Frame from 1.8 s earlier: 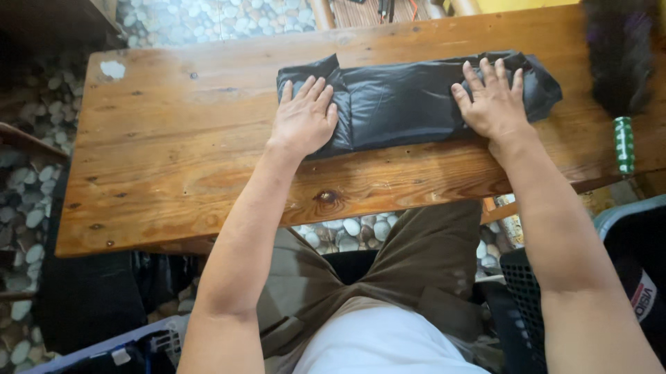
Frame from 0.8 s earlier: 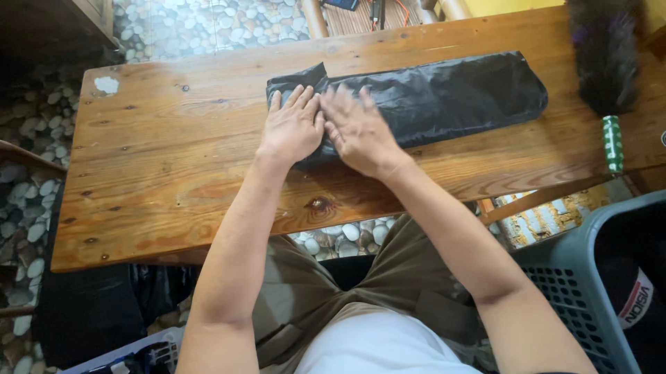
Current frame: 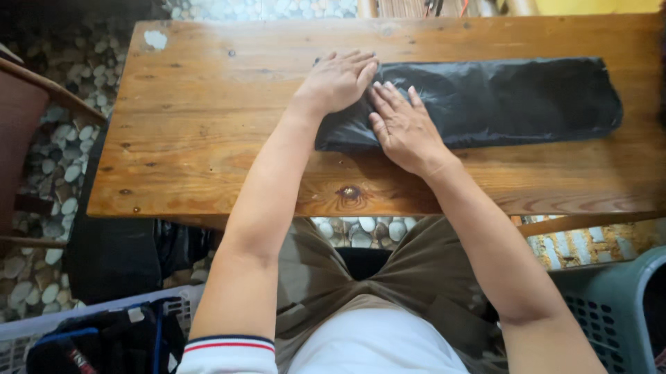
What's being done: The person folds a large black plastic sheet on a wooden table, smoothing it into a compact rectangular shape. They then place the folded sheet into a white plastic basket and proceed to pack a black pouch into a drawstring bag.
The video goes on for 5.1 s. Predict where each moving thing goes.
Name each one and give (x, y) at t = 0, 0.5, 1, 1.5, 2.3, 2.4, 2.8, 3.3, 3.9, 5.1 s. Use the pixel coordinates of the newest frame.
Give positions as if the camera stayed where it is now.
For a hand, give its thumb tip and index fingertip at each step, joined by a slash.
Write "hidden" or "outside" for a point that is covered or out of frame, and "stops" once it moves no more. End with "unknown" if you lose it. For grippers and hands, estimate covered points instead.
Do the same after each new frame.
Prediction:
black plastic sheet: (463, 102) (463, 102) (473, 104) (476, 106) (466, 100) (468, 99) (464, 90) (420, 98) (387, 100) (378, 101)
left hand: (374, 70)/(377, 59) (370, 63)/(371, 47) (346, 96)/(314, 96) (361, 120)/(354, 98) (380, 146)/(361, 101) (374, 146)/(361, 102) (358, 144)/(356, 98) (329, 120)/(313, 78) (327, 120)/(312, 78) (365, 127)/(345, 87)
right hand: (371, 117)/(367, 88) (358, 128)/(364, 88) (359, 126)/(365, 92) (396, 113)/(403, 75) (566, 101)/(561, 111) (553, 97)/(554, 105) (500, 85)/(520, 87) (494, 99)/(510, 70) (448, 129)/(469, 81) (451, 125)/(425, 91)

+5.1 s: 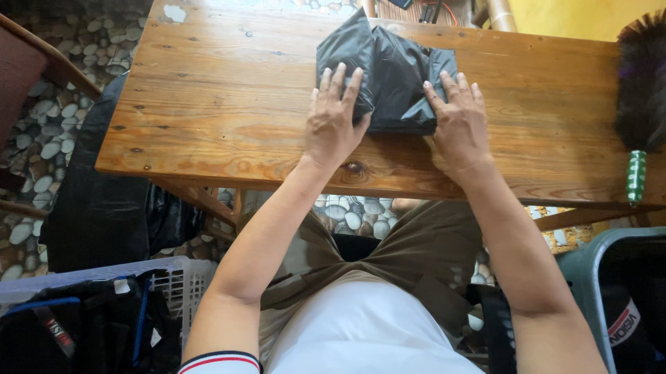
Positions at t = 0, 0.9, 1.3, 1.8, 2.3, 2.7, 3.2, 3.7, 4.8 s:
left hand: (371, 110)/(358, 70) (362, 112)/(360, 69) (361, 117)/(363, 77) (356, 118)/(363, 90) (368, 86)/(355, 97) (368, 87)/(368, 72) (393, 96)/(385, 69) (394, 100)/(386, 71) (392, 101)/(372, 51)
right hand: (446, 116)/(426, 83) (399, 127)/(374, 88) (380, 122)/(367, 82) (383, 113)/(369, 60) (365, 86)/(360, 63) (437, 82)/(446, 28) (445, 129)/(451, 83) (443, 83)/(450, 49) (403, 83)/(409, 61)

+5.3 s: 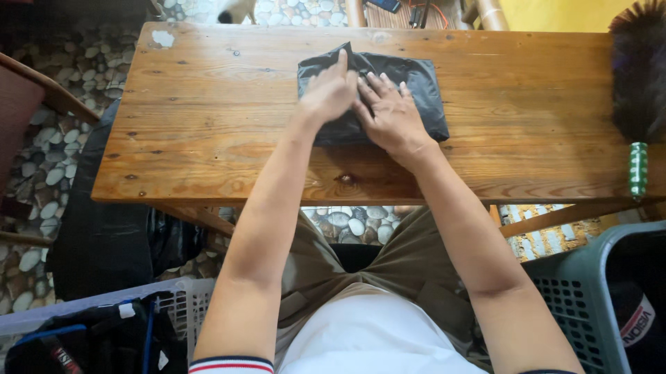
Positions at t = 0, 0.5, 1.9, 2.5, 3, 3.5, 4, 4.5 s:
black plastic sheet: (369, 99) (371, 100) (370, 99) (370, 88) (340, 78) (328, 90) (330, 86) (369, 72)
left hand: (352, 74)/(343, 51) (359, 72)/(349, 60) (371, 104)/(351, 86) (369, 104)/(350, 99) (334, 67)/(345, 68) (310, 63)/(281, 79) (316, 62)/(308, 62) (342, 78)/(328, 74)
right hand: (356, 99)/(356, 80) (348, 113)/(356, 83) (417, 109)/(445, 108) (374, 101)/(401, 95) (353, 122)/(352, 75) (366, 131)/(338, 91) (358, 138)/(344, 89) (367, 114)/(390, 93)

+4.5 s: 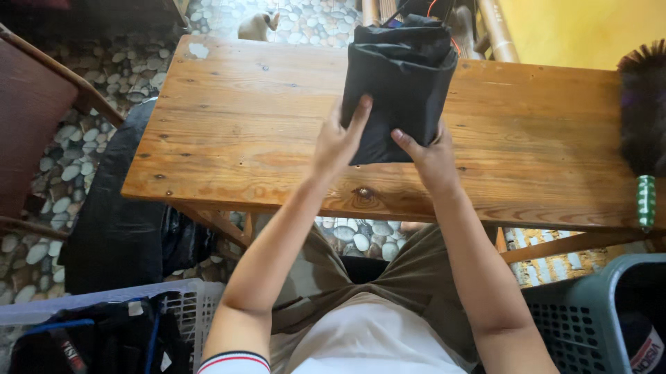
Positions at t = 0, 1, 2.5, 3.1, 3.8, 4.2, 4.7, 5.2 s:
black plastic sheet: (395, 93) (410, 145) (405, 161) (415, 128) (420, 133) (417, 136) (403, 141) (412, 146)
left hand: (373, 97)/(356, 92) (374, 173)/(360, 148) (397, 180)/(371, 153) (395, 94)/(369, 80) (390, 95)/(377, 106) (386, 99)/(383, 97) (397, 116)/(381, 110) (408, 140)/(386, 112)
right hand: (390, 131)/(412, 114) (412, 171)/(448, 130) (407, 166)/(435, 129) (455, 102)/(456, 123) (463, 108)/(453, 132) (465, 117)/(455, 143) (422, 126)/(449, 73) (414, 121)/(419, 112)

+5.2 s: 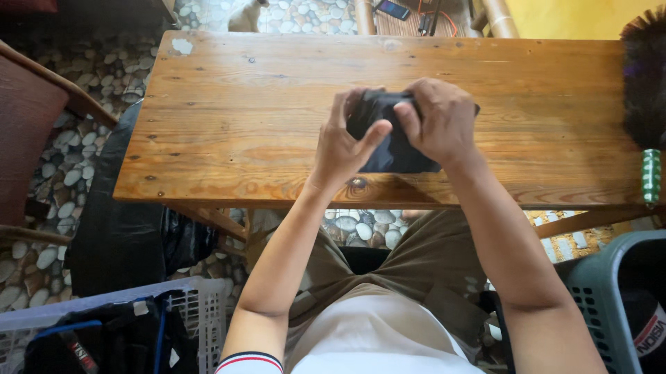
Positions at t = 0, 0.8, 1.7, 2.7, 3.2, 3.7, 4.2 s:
black plastic sheet: (401, 132) (407, 141) (390, 106) (381, 110) (384, 121) stops
left hand: (395, 126)/(372, 98) (386, 111)/(372, 98) (345, 77)/(350, 94) (332, 72)/(342, 92) (354, 74)/(359, 93) (357, 76)/(358, 96) (354, 70)/(347, 97)
right hand: (401, 106)/(407, 96) (395, 88)/(407, 105) (441, 76)/(429, 92) (416, 90)/(415, 101) (386, 108)/(392, 68) (378, 106)/(378, 88) (373, 79)/(373, 72)

